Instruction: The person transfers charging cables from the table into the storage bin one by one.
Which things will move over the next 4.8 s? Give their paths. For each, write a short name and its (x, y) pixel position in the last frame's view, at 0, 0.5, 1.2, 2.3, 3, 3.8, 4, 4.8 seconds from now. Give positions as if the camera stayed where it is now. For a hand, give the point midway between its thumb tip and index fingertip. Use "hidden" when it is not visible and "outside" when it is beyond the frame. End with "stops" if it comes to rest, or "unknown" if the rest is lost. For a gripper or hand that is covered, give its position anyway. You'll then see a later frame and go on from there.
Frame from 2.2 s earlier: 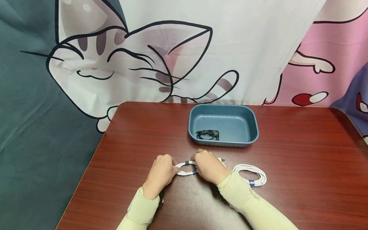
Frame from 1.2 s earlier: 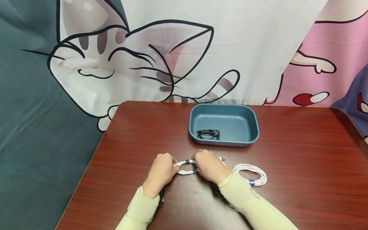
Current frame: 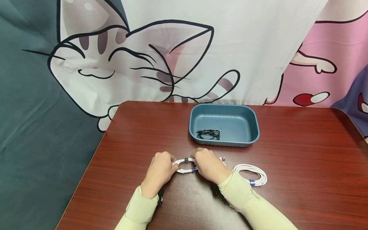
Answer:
white coiled cable with black and blue ties: (186, 165) (185, 164) (185, 163) (188, 161) (189, 159) (191, 156) (192, 155) (193, 152)
left hand: (174, 167) (174, 166) (173, 163) (177, 161) (179, 158) (181, 155) (182, 154) (184, 151)
right hand: (195, 163) (194, 162) (193, 160) (195, 158) (197, 155) (199, 152) (199, 151) (201, 149)

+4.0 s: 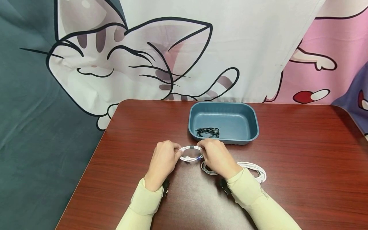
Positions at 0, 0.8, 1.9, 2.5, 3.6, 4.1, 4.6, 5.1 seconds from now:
white coiled cable with black and blue ties: (191, 153) (193, 150) (196, 146) (199, 143) (207, 137) (209, 135) (213, 132) (218, 129)
left hand: (181, 152) (183, 149) (186, 144) (189, 140) (197, 133) (200, 129) (204, 126) (210, 123)
right hand: (199, 149) (201, 147) (204, 142) (207, 139) (215, 134) (218, 131) (222, 128) (228, 125)

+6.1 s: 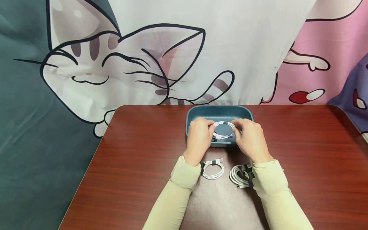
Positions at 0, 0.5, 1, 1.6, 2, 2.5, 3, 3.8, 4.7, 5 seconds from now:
white coiled cable with black and blue ties: (224, 130) (226, 130) (227, 132) (228, 133) (229, 134) (230, 135) stops
left hand: (216, 124) (219, 125) (220, 127) (221, 129) (221, 131) (223, 132) (222, 133) (220, 132) stops
right hand: (233, 126) (236, 126) (236, 128) (237, 129) (238, 129) (238, 129) (238, 131) (238, 133) (236, 134) (237, 137)

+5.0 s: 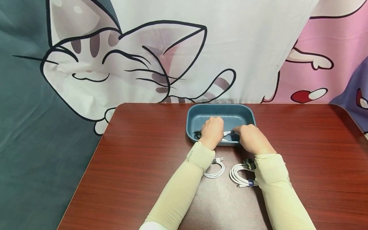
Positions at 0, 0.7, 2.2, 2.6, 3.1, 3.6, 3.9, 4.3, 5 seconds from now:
left hand: (221, 129) (220, 128) (220, 129) (222, 125) (220, 125) (217, 126) (214, 128) (213, 132) (207, 139)
right hand: (238, 136) (239, 134) (237, 129) (236, 127) (234, 126) (232, 127) (231, 129) (229, 131) (225, 138)

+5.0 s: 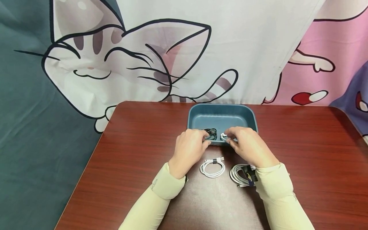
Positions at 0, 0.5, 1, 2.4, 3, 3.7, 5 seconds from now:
left hand: (209, 139) (207, 146) (204, 150) (203, 160) (203, 169) stops
right hand: (227, 138) (226, 146) (224, 152) (219, 162) stops

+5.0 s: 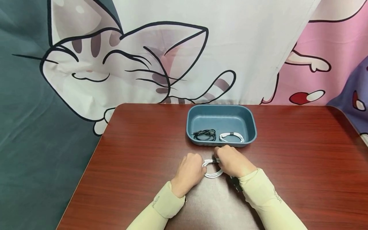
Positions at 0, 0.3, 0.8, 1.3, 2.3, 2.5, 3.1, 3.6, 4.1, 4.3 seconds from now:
white coiled USB cable with black tie: (212, 168) (212, 167) (211, 165) (211, 164) (209, 161) (208, 161) (207, 158) (207, 157) (206, 153) (206, 152)
left hand: (201, 170) (200, 169) (199, 167) (198, 166) (200, 162) (200, 160) (198, 158) (198, 155) (197, 152) (197, 151)
right hand: (220, 162) (220, 161) (220, 160) (218, 160) (217, 157) (216, 157) (215, 154) (214, 153) (215, 150) (214, 149)

